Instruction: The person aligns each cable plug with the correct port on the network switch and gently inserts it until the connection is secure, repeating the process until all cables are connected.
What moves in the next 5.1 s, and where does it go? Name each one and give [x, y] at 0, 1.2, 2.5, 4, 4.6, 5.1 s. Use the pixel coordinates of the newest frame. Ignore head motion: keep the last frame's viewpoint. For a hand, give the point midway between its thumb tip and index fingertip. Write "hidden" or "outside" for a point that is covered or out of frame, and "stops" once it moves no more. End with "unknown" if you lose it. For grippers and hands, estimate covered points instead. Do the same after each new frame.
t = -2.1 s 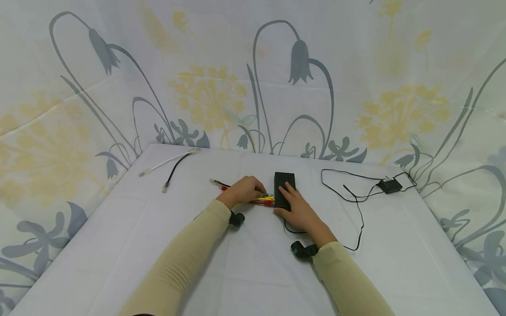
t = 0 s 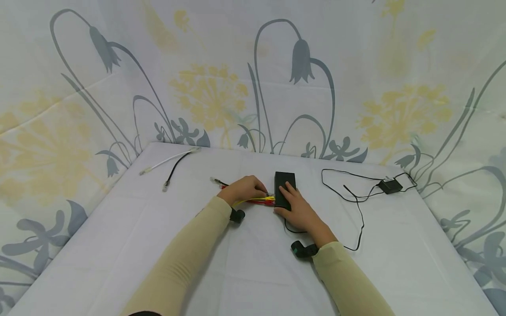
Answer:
short black network cable: [240, 188] [242, 189] [243, 189] [246, 189] [253, 190] [248, 189]
left hand: [269, 194] [272, 192] [270, 194] [273, 194] [254, 191] [241, 183]

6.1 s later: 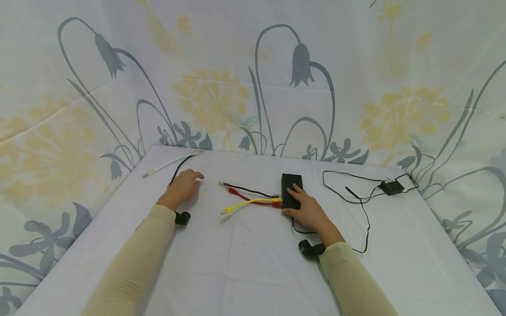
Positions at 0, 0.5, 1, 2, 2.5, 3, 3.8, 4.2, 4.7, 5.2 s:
short black network cable: [179, 168] [179, 168] [177, 168] [182, 172] [187, 167] [191, 165] [200, 155] [206, 153] [221, 163] [231, 175]
left hand: [204, 180] [185, 178] [176, 181] [185, 187] [198, 179] [204, 164] [207, 145] [220, 150] [239, 163] [250, 176]

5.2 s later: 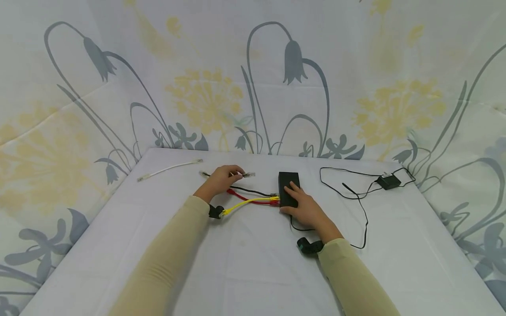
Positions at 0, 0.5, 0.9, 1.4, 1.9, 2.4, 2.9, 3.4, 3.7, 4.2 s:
short black network cable: [227, 176] [230, 179] [234, 180] [237, 182] [241, 183] [243, 185] [245, 186] stops
left hand: [246, 176] [249, 179] [253, 182] [257, 184] [261, 186] [264, 188] [265, 189] stops

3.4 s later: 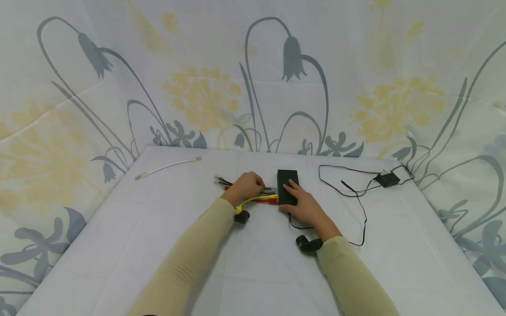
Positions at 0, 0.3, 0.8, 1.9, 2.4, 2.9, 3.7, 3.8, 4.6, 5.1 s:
left hand: [266, 188] [267, 188] [267, 188] [269, 188] [269, 188] [270, 188] [271, 188] [271, 188] [266, 189] [255, 186]

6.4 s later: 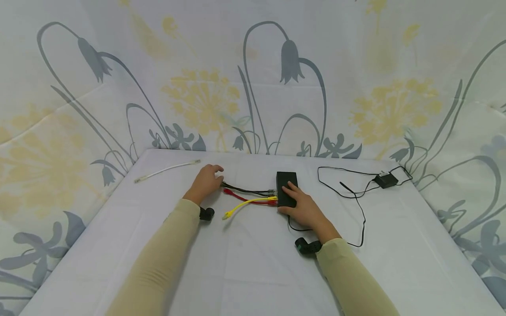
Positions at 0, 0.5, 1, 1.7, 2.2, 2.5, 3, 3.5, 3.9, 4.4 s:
short white network cable: [167, 169] [167, 169] [167, 169] [168, 169] [168, 171] [171, 173] [175, 174] [181, 173] [187, 173] [193, 177]
left hand: [226, 174] [210, 171] [196, 166] [193, 165] [196, 167] [198, 170] [203, 171] [209, 170] [213, 172] [220, 172]

